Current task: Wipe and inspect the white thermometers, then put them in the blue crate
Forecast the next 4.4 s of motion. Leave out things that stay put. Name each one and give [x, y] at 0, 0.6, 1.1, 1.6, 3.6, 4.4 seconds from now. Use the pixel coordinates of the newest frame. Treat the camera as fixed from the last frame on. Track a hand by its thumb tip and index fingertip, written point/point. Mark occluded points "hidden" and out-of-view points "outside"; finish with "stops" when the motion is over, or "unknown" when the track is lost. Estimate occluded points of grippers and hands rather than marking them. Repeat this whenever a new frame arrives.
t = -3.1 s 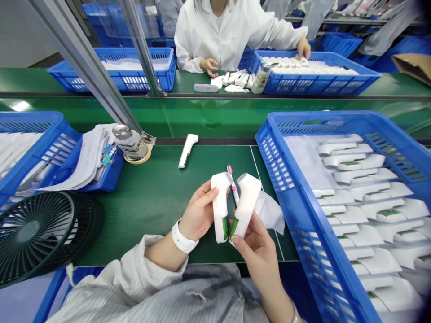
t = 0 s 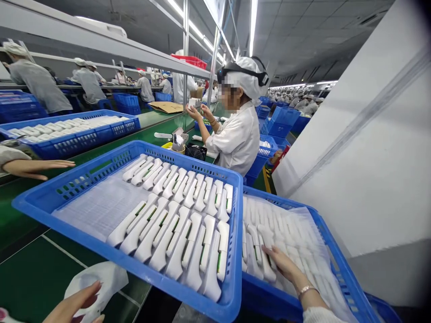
white thermometer: hidden hidden [111, 225] [134, 206] outside outside
white thermometer: hidden hidden [125, 222] [137, 210] outside outside
right hand: [261, 244]/[261, 250] [261, 248]/[266, 251] [236, 203]/[239, 191] [128, 224]/[137, 217] outside outside

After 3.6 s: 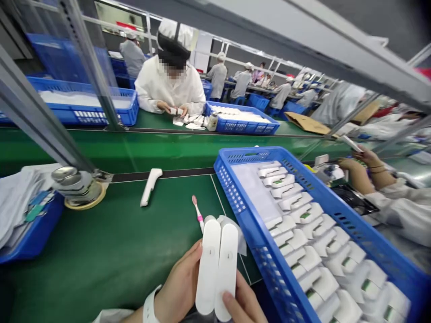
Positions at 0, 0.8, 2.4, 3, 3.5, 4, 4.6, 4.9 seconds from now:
white thermometer: [209, 266] [214, 257] [209, 251] [214, 257] [218, 261] [219, 264] [223, 267] [219, 263]
white thermometer: [227, 271] [228, 258] [228, 258] [245, 263] [241, 264] [237, 265] [241, 270] [235, 265]
left hand: [203, 241]/[216, 237] [220, 268]/[215, 231] [214, 264]/[201, 235] unknown
right hand: [224, 291]/[218, 264] [227, 287]/[233, 252] [215, 302]/[234, 255] [234, 295]/[226, 257] [230, 282]/[228, 259] [230, 281]/[231, 259] [232, 288]/[234, 263] [232, 280]/[233, 258]

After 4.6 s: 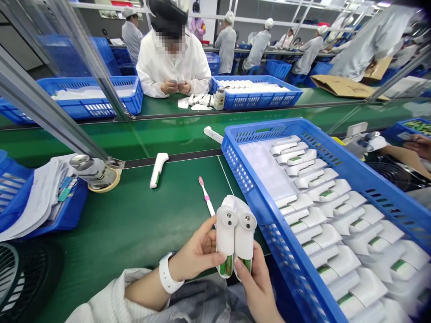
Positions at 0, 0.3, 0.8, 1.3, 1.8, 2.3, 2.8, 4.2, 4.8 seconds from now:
white thermometer: [226, 239] [223, 236] [222, 234] [221, 233] [220, 236] [221, 236] [220, 236] [210, 235] [214, 241]
left hand: [227, 257]/[225, 215] [229, 247]/[221, 211] [230, 247]/[216, 208] [230, 247]/[218, 209] [223, 241]/[231, 227] [223, 239]/[231, 228] [225, 239]/[230, 226] [226, 241]/[213, 205] [225, 242]/[213, 205]
right hand: [237, 258]/[240, 237] [238, 251]/[241, 233] [256, 243]/[244, 233] [256, 243]/[245, 233] [256, 243]/[240, 239] [257, 243]/[241, 236] [258, 247]/[243, 235] [230, 262]/[245, 236] [231, 258]/[248, 229]

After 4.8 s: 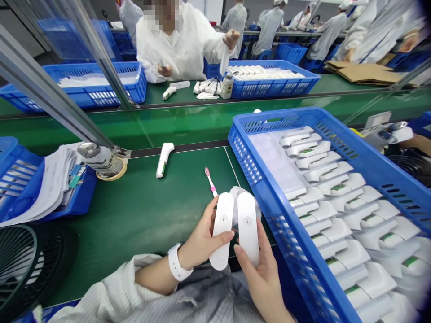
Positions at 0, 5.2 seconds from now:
white thermometer: [248, 230] [265, 245]
left hand: [234, 231]/[221, 196] [214, 232]/[226, 222]
right hand: [238, 247]/[256, 221] [261, 245]/[244, 229]

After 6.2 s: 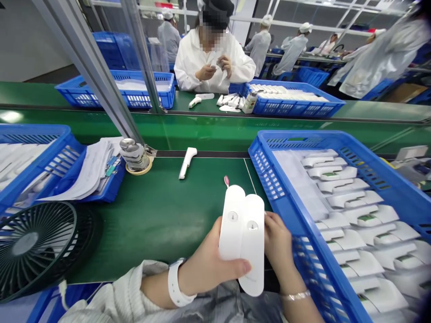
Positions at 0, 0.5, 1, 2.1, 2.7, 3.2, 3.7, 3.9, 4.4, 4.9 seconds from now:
white thermometer: [232, 229] [240, 232] [249, 243] [260, 255] [261, 259] [266, 259] [263, 254] [262, 254] [260, 249] [261, 248]
white thermometer: [253, 244] [260, 244] [267, 264] [281, 278] [281, 282] [283, 284] [283, 284] [280, 283] [280, 269] [280, 263]
white wiping cloth: [265, 224] [260, 247] [271, 254] [296, 278] [295, 278] [313, 272] [304, 263] [301, 260] [288, 276] [292, 261]
left hand: [253, 267]/[241, 222] [257, 270]/[245, 223] [259, 288]/[253, 232] [267, 299]/[262, 241] [269, 305]/[264, 246] [270, 306]/[266, 248] [276, 307]/[266, 252] [272, 303]/[265, 248] [267, 292]/[262, 243] [265, 288]/[261, 242]
right hand: [264, 220]/[256, 214] [255, 236]/[256, 226] [268, 242]/[266, 242] [278, 255]/[281, 258] [282, 259]/[285, 264] [293, 261]/[300, 266] unknown

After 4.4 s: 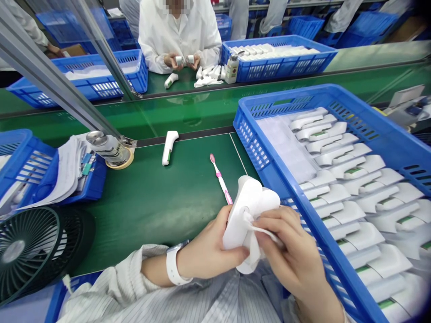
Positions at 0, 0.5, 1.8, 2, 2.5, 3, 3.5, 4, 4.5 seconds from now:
white thermometer: [240, 216] [242, 215] [241, 213] [239, 213] [238, 213] [235, 204] [215, 195] [228, 203] [237, 202]
white thermometer: [259, 230] [260, 225] [257, 223] [256, 223] [255, 223] [253, 214] [238, 206] [250, 215] [256, 203]
white wiping cloth: [257, 235] [263, 221] [264, 222] [261, 223] [259, 223] [272, 231] [264, 184] stops
left hand: [246, 252]/[243, 211] [246, 249]/[242, 209] [245, 246]/[239, 205] [244, 244]/[239, 204] [241, 243]/[237, 202] [240, 235]/[235, 198] [232, 223]/[223, 190] [243, 235]/[234, 196] [251, 241]/[229, 188]
right hand: [262, 232]/[255, 228] [262, 222]/[257, 215] [256, 215]/[253, 216] [253, 214]/[252, 215] [251, 212]/[251, 215] [263, 218]/[261, 214] [260, 193]/[242, 182] [263, 204]/[240, 204] [252, 204]/[245, 189]

